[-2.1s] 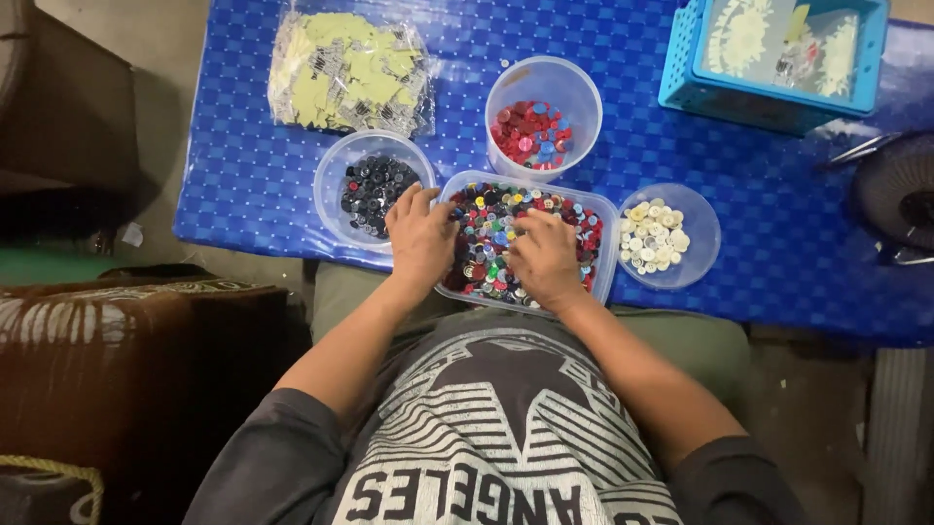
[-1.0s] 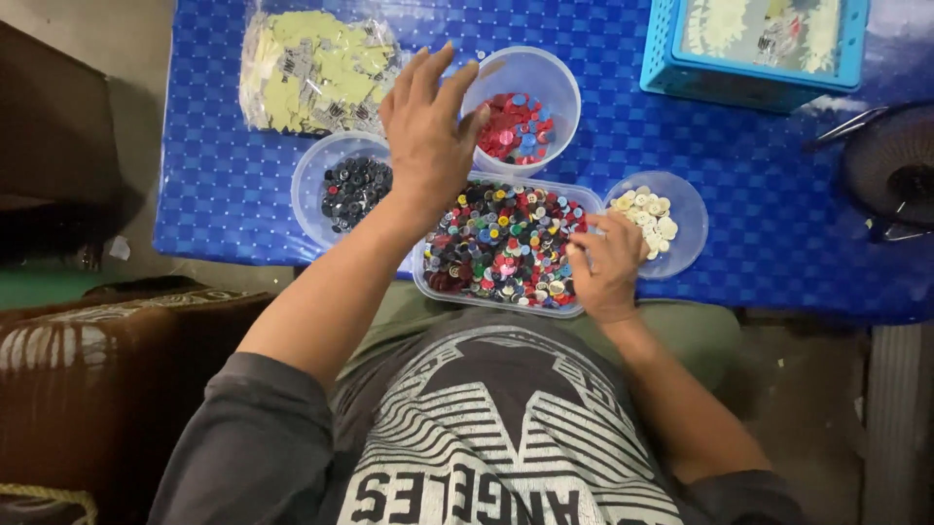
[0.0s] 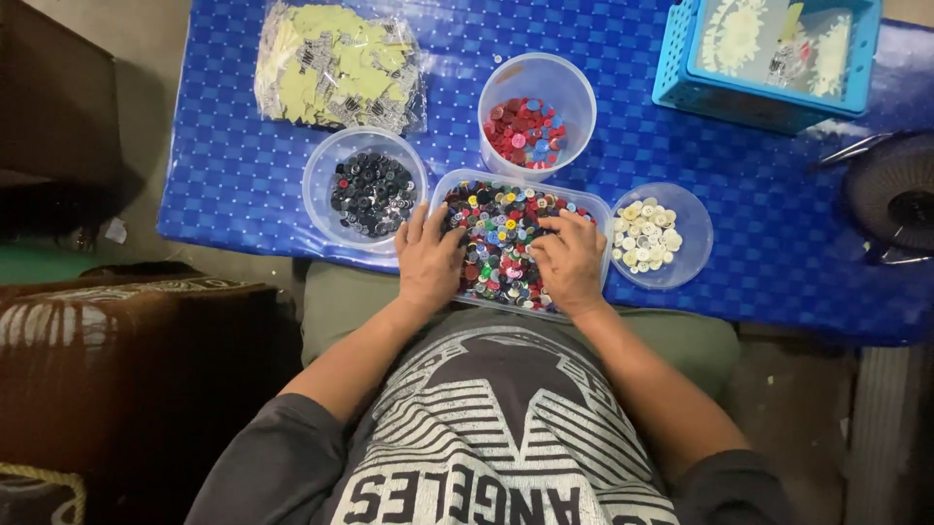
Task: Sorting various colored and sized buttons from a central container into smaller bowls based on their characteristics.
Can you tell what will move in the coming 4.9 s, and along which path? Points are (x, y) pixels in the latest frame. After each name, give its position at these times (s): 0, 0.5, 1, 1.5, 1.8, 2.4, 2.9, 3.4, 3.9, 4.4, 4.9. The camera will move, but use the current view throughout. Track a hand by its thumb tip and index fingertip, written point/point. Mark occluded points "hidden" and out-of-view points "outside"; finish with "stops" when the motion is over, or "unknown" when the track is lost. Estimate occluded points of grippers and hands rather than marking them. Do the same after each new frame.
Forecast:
left hand: (462, 247)/(461, 232) (457, 243)/(459, 231) (461, 238)/(459, 232) (461, 228)/(449, 225) (455, 211)/(443, 215) (414, 175)/(407, 190) (462, 232)/(463, 222) (470, 255)/(460, 247) (361, 200)/(358, 190) (489, 257)/(490, 236) (489, 257)/(488, 233)
right hand: (528, 246)/(538, 249) (489, 181)/(488, 175) (554, 265)/(559, 258) (517, 263)/(518, 259) (460, 269)/(476, 269) (565, 133)/(569, 129) (557, 247)/(562, 240) (558, 259)/(563, 250) (558, 259)/(564, 249) (553, 262)/(561, 243) (556, 260)/(554, 241)

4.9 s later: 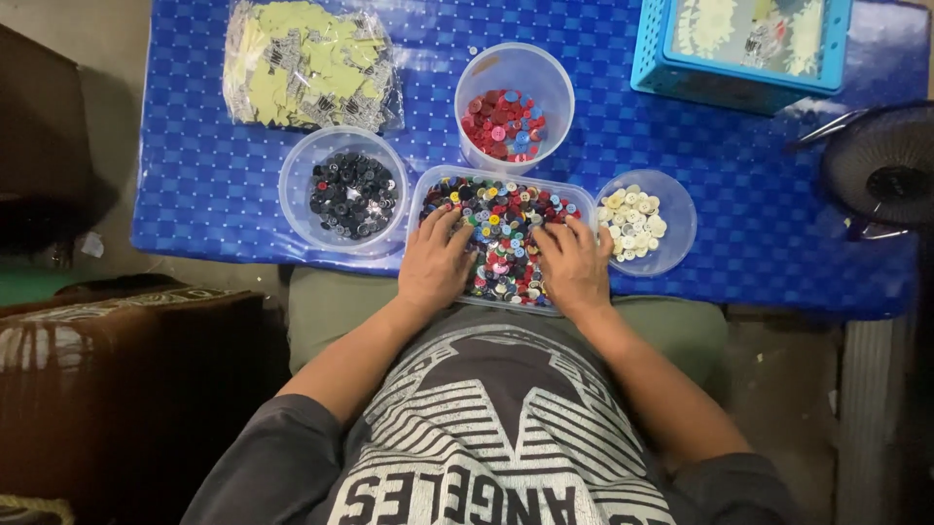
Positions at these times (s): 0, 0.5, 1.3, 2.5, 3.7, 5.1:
left hand: (473, 252)/(471, 227) (474, 251)/(469, 228) (472, 249)/(468, 229) (315, 184)/(313, 189) (324, 187)/(316, 192) (467, 244)/(472, 222)
right hand: (542, 251)/(538, 232) (542, 254)/(548, 253) (605, 168)/(604, 174) (546, 242)/(551, 231) stops

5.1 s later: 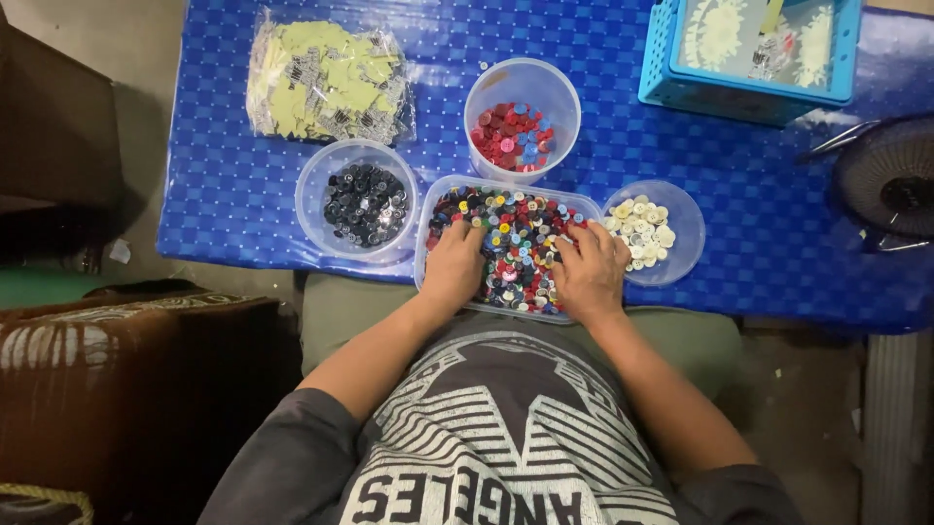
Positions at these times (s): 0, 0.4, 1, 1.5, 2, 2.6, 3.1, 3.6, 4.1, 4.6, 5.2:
dark button: hidden hidden hidden (519, 251) (492, 234) hidden hidden hidden hidden hidden hidden
left hand: (475, 255)/(481, 234) (470, 236)/(471, 230) (469, 241)/(471, 232) (519, 261)/(514, 246) (495, 232)/(490, 233) (436, 234)/(439, 222) (471, 246)/(474, 236) (471, 246)/(474, 237) (514, 248)/(518, 210) (482, 281)/(484, 260) (479, 233)/(484, 223)
right hand: (553, 258)/(558, 241) (547, 253)/(546, 246) (507, 256)/(514, 249) (530, 260)/(535, 263) (536, 263)/(539, 249) (547, 262)/(549, 247) (509, 274)/(511, 273) (531, 273)/(527, 259) (528, 228)/(522, 204) (549, 272)/(530, 265) (570, 247)/(554, 237)

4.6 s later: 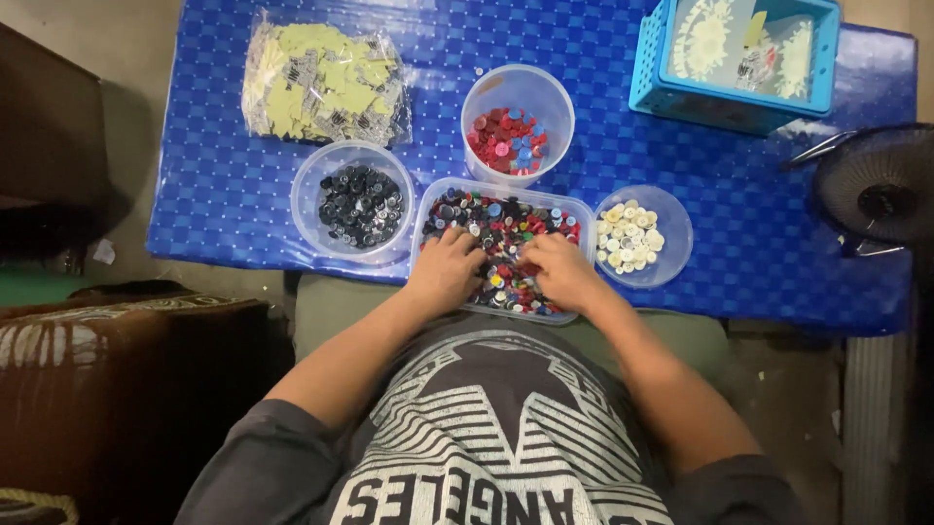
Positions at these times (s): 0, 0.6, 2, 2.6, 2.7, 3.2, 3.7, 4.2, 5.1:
left hand: (476, 282)/(478, 262) (473, 234)/(478, 224) (492, 268)/(498, 234) (464, 256)/(465, 244) (466, 256)/(467, 245) (473, 261)/(470, 243) (473, 262)/(468, 242) (472, 261)/(469, 243) (475, 271)/(474, 255)
right hand: (541, 274)/(523, 266) (563, 248)/(547, 239) (542, 259)/(538, 242) (504, 281)/(504, 262) (518, 272)/(521, 265) (515, 273)/(516, 266) (511, 279)/(503, 265) (520, 268)/(519, 260) (522, 269)/(519, 265)

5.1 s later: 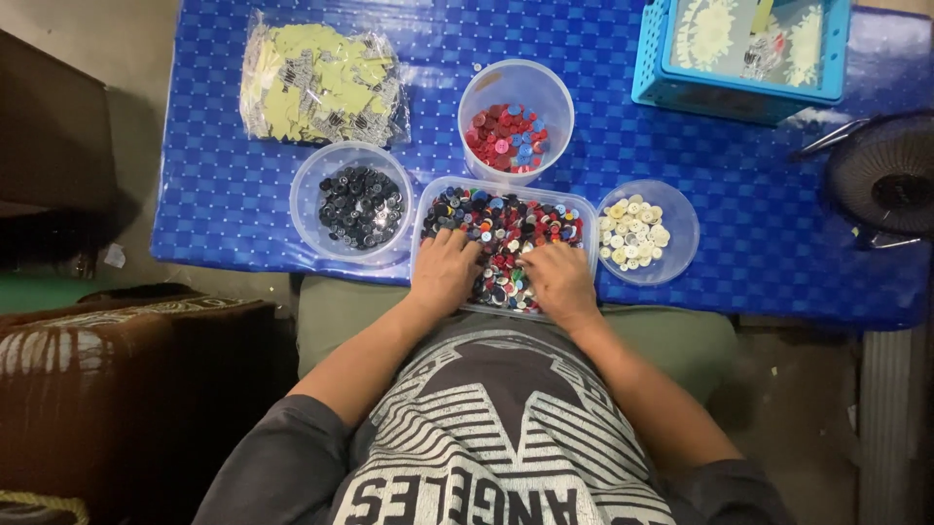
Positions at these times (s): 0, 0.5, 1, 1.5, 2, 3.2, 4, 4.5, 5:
left hand: (476, 270)/(473, 254) (478, 253)/(468, 251) (477, 253)/(474, 248) (478, 253)/(476, 247) (476, 253)/(474, 245) (475, 252)/(473, 238) (474, 254)/(473, 239) (508, 276)/(503, 269) (352, 197)/(338, 189)
right hand: (522, 267)/(519, 263) (536, 256)/(537, 254) (540, 258)/(539, 243) (536, 257)/(536, 248) (546, 248)/(540, 239) (542, 252)/(540, 239) (543, 261)/(544, 253) (515, 275)/(515, 265) (542, 258)/(543, 248)

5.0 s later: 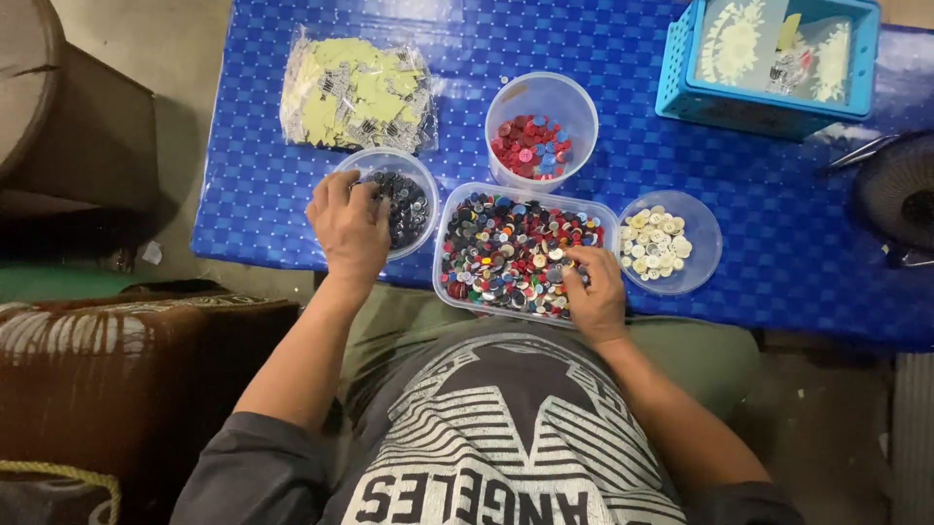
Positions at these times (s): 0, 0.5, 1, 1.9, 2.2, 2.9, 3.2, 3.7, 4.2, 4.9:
black button: hidden hidden hidden hidden hidden (413, 199) (379, 183) hidden hidden hidden
left hand: (384, 201)/(372, 192) (462, 234)/(462, 235) (472, 243)/(471, 243) (417, 203)/(416, 197) (499, 212)/(497, 212) (428, 212)/(428, 201) (385, 184)/(382, 166) (492, 231)/(492, 229) (463, 228)/(462, 231) (469, 227)/(468, 231)

